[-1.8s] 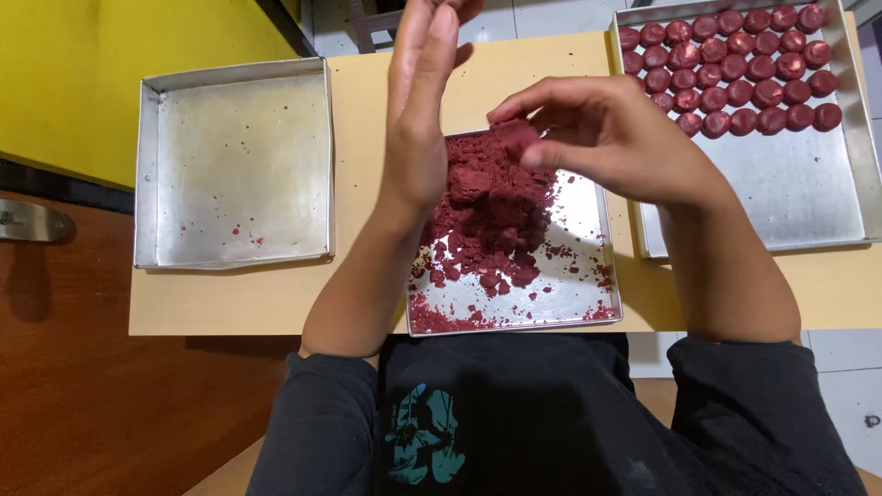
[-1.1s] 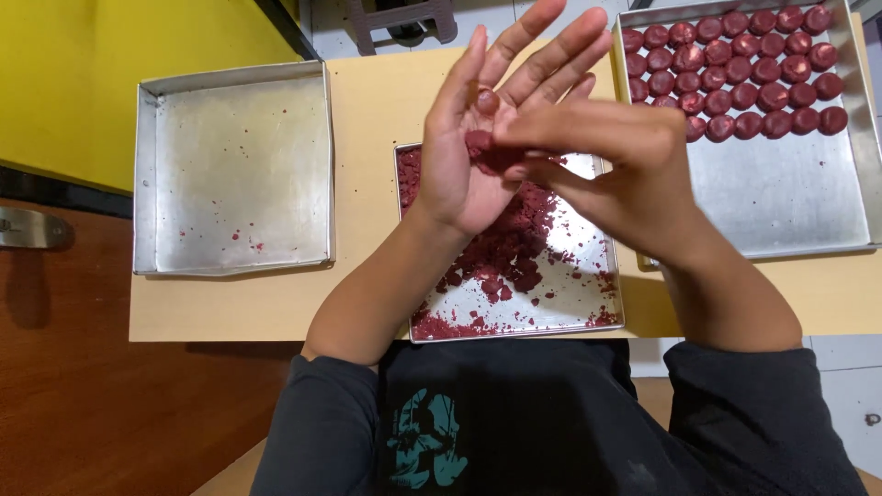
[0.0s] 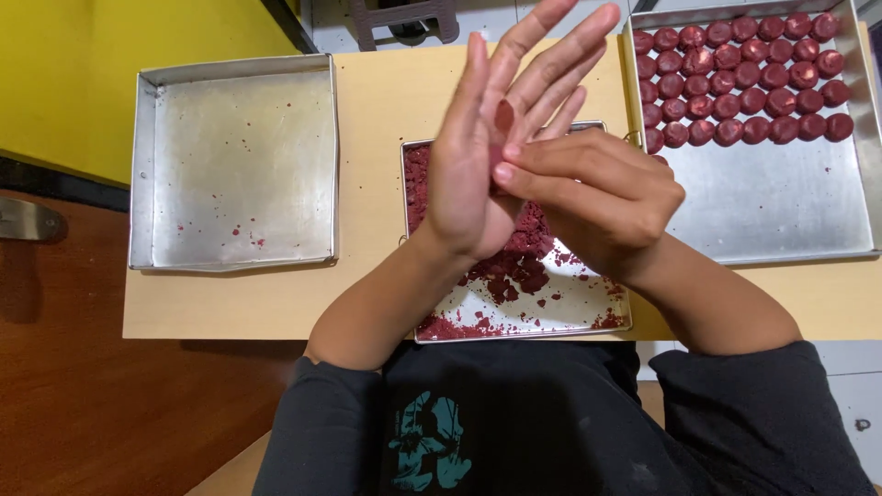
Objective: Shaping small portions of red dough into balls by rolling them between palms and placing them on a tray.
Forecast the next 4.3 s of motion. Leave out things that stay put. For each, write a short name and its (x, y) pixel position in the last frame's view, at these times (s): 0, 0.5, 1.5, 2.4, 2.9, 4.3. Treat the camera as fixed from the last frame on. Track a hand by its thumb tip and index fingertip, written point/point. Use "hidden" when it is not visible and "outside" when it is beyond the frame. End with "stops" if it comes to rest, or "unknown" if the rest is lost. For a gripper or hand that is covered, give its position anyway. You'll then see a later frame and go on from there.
small red dough ball: (499, 168) (562, 104) (566, 134) (478, 155) (490, 154) (490, 172)
left hand: (476, 39)/outside (448, 47)/(499, 2) (497, 55)/outside (414, 42)/outside (463, 42)/outside (486, 38)/(579, 8)
right hand: (508, 175)/(502, 174) (552, 109)/(549, 81) (569, 141)/(566, 118) (487, 140)/(474, 136) (507, 139)/(485, 141) (501, 162)/(479, 150)

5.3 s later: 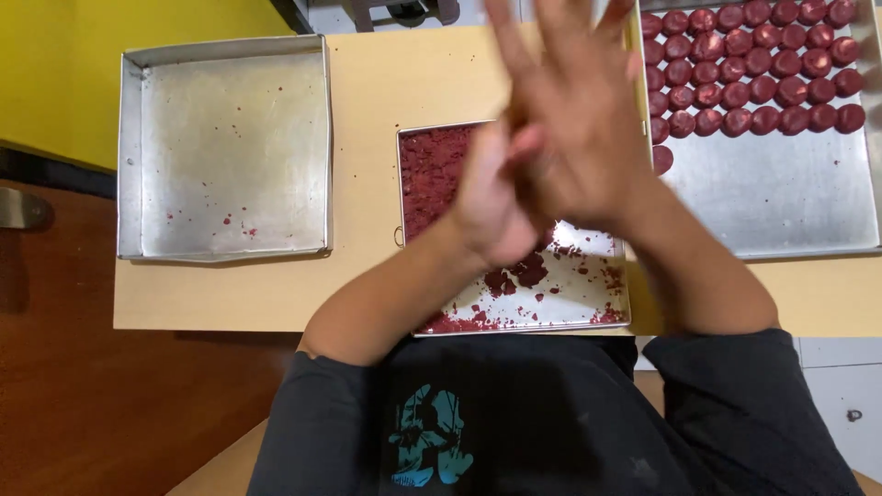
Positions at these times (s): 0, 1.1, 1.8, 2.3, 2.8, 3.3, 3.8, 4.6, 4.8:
small red dough ball: hidden hidden (513, 114) (522, 109) (481, 154) (474, 144) (453, 124) (477, 151) (471, 169)
left hand: (543, 123)/(567, 68) (526, 61)/(605, 30) (427, 36)/outside (434, 45)/outside (457, 19)/outside (469, 9)/outside (455, 7)/outside (427, 31)/outside (430, 44)/outside
right hand: (519, 150)/outside (587, 179)/(454, 46) (528, 119)/(514, 81) (530, 108)/(511, 85) (481, 156)/(475, 134) (486, 154)/(479, 135) (543, 106)/(565, 83) (477, 175)/(471, 86) (466, 169)/(459, 149)

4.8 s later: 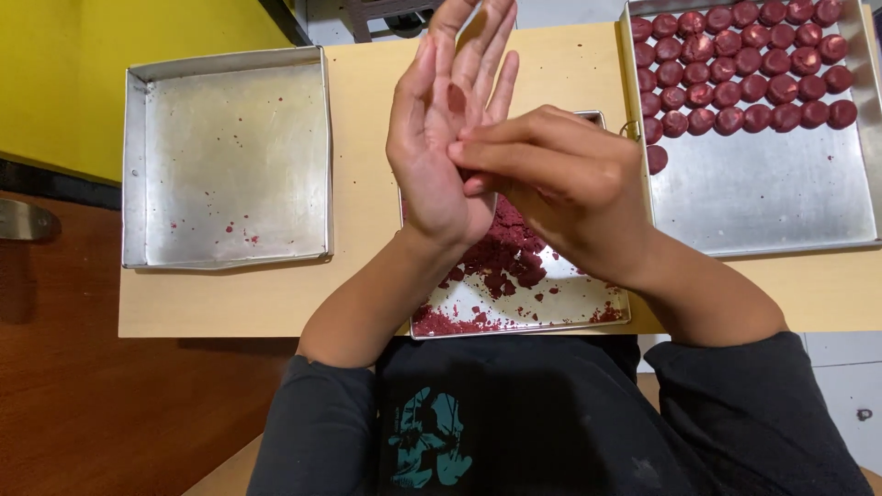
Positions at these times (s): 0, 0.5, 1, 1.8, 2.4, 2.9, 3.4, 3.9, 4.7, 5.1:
small red dough ball: (469, 172) (469, 173) (478, 164) hidden hidden hidden hidden hidden (516, 135) (483, 164)
left hand: (426, 55)/outside (457, 46)/outside (433, 37)/outside (445, 367)/(348, 219) (541, 111)/(556, 23) (473, 42)/(568, 35) (517, 114)/(564, 19) (517, 87)/(603, 62) (455, 31)/outside (424, 27)/outside
right hand: (463, 173)/(455, 153) (477, 168)/(474, 169) (474, 183)/(483, 152) (498, 254)/(453, 68) (499, 273)/(433, 92) (485, 329)/(460, 99) (507, 298)/(468, 100) (511, 240)/(474, 45) (602, 138)/(559, 59) (518, 203)/(486, 138)

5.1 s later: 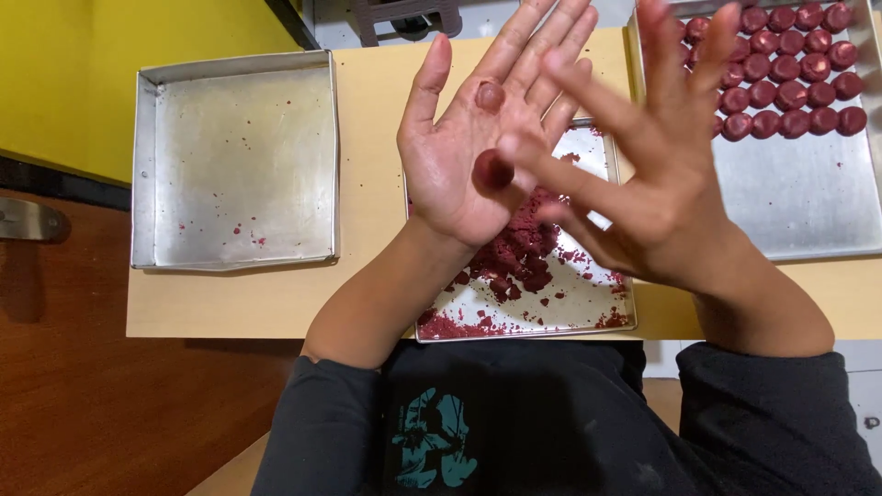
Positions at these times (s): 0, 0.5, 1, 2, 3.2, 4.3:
small red dough ball: (493, 169) (489, 165) (490, 166) (487, 146) (516, 163) (693, 162)
left hand: (439, 34)/outside (436, 33)/outside (436, 18)/outside (446, 27)/outside (457, 17)/(603, 1) (472, 152)/(481, 121)
right hand: (529, 209)/(498, 144) (523, 249)/(474, 167) (561, 266)/(481, 168) (525, 260)/(475, 135) (495, 177)/(508, 122) (680, 179)/(692, 147)

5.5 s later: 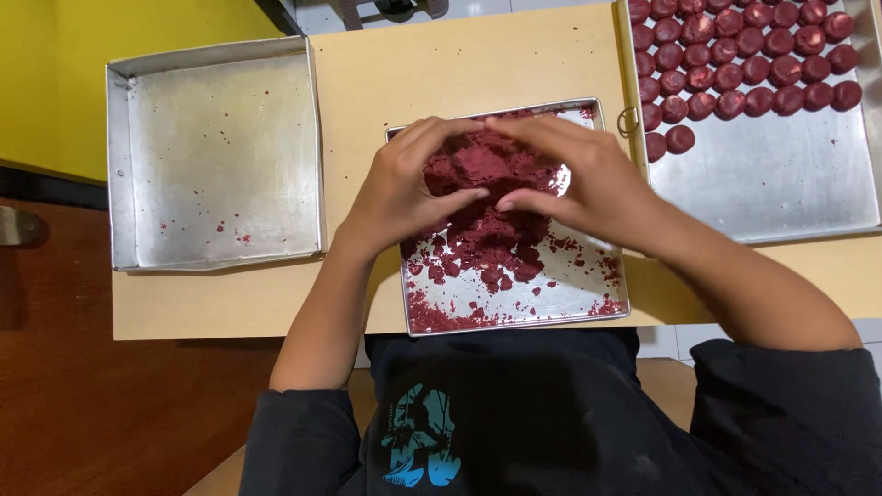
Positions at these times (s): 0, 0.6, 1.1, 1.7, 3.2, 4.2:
small red dough ball: hidden (523, 162) (555, 155) (624, 174) (605, 143) (619, 103)
large red dough lump: (478, 165) (470, 177) (497, 186) hidden hidden (478, 201)
left hand: (490, 195)/(476, 125) (505, 199)/(498, 129) (494, 225)/(498, 172) (566, 189)/(559, 163) (494, 124)/(531, 141) outside
right hand: (498, 208)/(488, 128) (523, 169)/(511, 151) (570, 166)/(540, 135) (654, 203)/(611, 125) (609, 169)/(598, 94) (615, 132)/(613, 52)

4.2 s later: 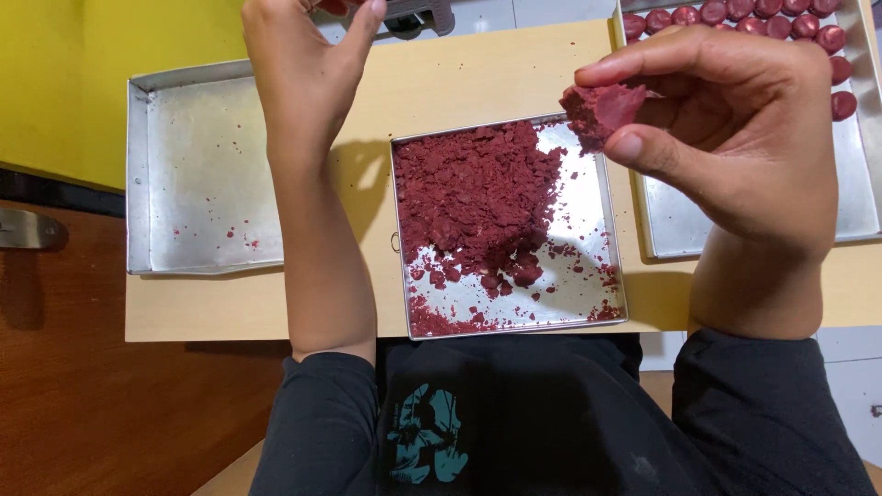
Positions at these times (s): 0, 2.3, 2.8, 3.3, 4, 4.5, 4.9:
small red dough ball: (602, 113) (579, 103) (462, 170) (463, 151) (464, 134) (475, 134) (487, 134)
left hand: (374, 0)/(361, 16) outside (428, 40)/outside (444, 22)/outside (450, 11)/(494, 28) (426, 8)/outside (404, 16)/outside
right hand: (599, 140)/(597, 66) (577, 130)/(573, 60) (471, 157)/(455, 149) (473, 151)/(465, 153) (497, 123)/(507, 100) (464, 160)/(443, 148) (481, 169)/(473, 123)

